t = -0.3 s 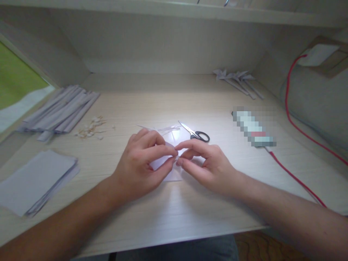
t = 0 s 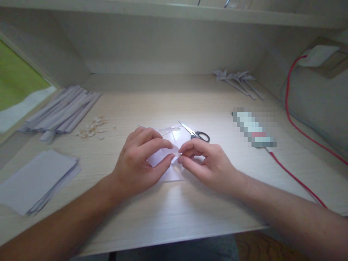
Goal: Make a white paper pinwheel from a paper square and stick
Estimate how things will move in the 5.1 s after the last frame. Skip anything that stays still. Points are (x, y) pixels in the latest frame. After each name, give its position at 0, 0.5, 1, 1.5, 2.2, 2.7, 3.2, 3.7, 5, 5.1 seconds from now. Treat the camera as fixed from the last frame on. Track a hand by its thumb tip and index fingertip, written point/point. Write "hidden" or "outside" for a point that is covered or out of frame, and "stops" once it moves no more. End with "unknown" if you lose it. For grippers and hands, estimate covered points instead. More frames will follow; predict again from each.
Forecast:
white paper pinwheel: (169, 162) (168, 154) (172, 158) (172, 156) (172, 155) (172, 155) (173, 154) (176, 154) (176, 150) (176, 150)
left hand: (169, 152)/(171, 148) (158, 141)/(162, 139) unknown

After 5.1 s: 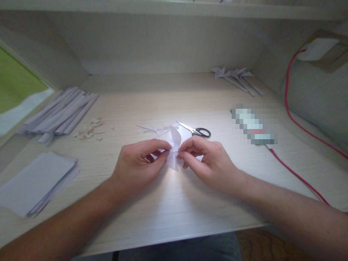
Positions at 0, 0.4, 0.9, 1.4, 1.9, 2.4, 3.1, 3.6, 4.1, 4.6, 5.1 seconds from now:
white paper pinwheel: (175, 149) (174, 148) (174, 149) (166, 157) (165, 146) (170, 144) (173, 146) (174, 145) stops
small thin wooden stick: hidden hidden hidden hidden (181, 145) (176, 151) (174, 155) (175, 153) (175, 153) (175, 154) (177, 156)
left hand: (166, 154)/(172, 150) (167, 154)/(173, 152) (166, 156)/(172, 153) (151, 136)/(151, 136) (151, 141)/(153, 140) (157, 148)/(166, 146) (165, 151)/(170, 148) (166, 153)/(169, 151) (165, 153)/(170, 152) (165, 155)/(171, 153) (165, 157)/(171, 156)
right hand: (184, 155)/(180, 155) (183, 156)/(179, 156) (183, 155)/(179, 156) (183, 153)/(181, 154) (183, 144)/(186, 143) (180, 153)/(181, 151) (180, 156)/(179, 156) (183, 156)/(181, 157) (183, 156)/(181, 157) (184, 157)/(181, 157) (185, 160)/(180, 159)

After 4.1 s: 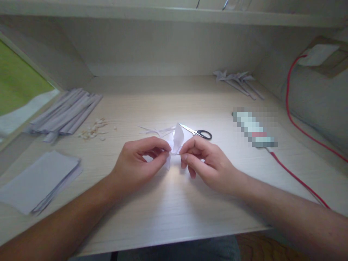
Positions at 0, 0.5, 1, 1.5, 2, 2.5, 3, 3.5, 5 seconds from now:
left hand: (167, 154)/(171, 153) (166, 156)/(172, 154) (166, 158)/(173, 157) (166, 158)/(175, 157) (168, 158)/(177, 152) (168, 159)/(176, 157) (167, 159)/(172, 159) (168, 162)/(174, 160) (169, 162)/(176, 160)

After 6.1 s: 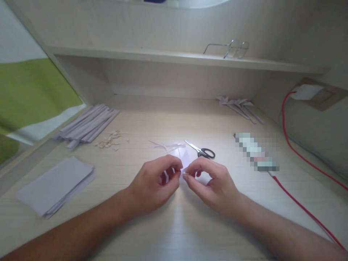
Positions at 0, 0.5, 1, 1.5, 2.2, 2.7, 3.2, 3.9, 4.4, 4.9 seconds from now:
left hand: (176, 175)/(182, 173) (176, 175)/(182, 174) (178, 179)/(184, 177) (178, 179)/(186, 175) (178, 180)/(187, 174) (179, 177)/(185, 168) (179, 180)/(185, 166) (167, 151)/(163, 147) (168, 155)/(170, 152) (175, 165)/(180, 166)
right hand: (189, 176)/(188, 176) (189, 176)/(189, 178) (188, 179)/(188, 181) (188, 178)/(187, 180) (187, 178)/(187, 181) (187, 178)/(186, 181) (189, 183)/(186, 183) (193, 166)/(193, 167) (193, 168)/(192, 169) (194, 170)/(191, 172)

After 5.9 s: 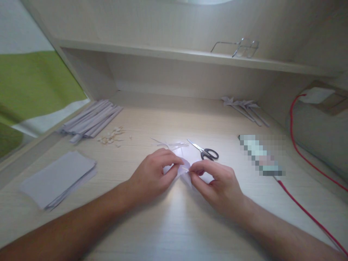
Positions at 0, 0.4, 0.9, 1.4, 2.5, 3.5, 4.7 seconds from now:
left hand: (177, 166)/(188, 166) (177, 166)/(188, 166) (178, 165)/(187, 166) (178, 166)/(186, 166) (178, 168)/(189, 169) (177, 171)/(188, 171) (168, 154)/(169, 154)
right hand: (196, 176)/(192, 177) (195, 171)/(192, 173) (195, 171)/(192, 171) (196, 171)/(191, 171) (195, 174)/(190, 174) (194, 176)/(191, 177) (191, 169)/(195, 166)

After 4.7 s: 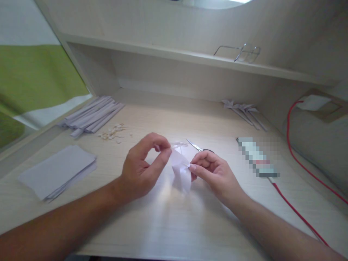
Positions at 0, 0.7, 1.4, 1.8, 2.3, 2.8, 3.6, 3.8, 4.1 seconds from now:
white paper pinwheel: (181, 167) (187, 159) (189, 160) (188, 162) (187, 161) (188, 163) (187, 163) stops
left hand: (169, 151)/(170, 152) (184, 161)/(184, 158) (185, 163)/(189, 162) (187, 164)/(191, 163) (186, 164)/(189, 167) (186, 165)/(188, 167) (183, 164)/(183, 172) (184, 164)/(184, 173) (182, 165)/(182, 170)
right hand: (190, 167)/(193, 164) (194, 164)/(198, 163) (195, 167)/(193, 166) (197, 167)/(193, 165) (196, 169)/(193, 168) (196, 168)/(191, 167) (190, 166)/(188, 168) stops

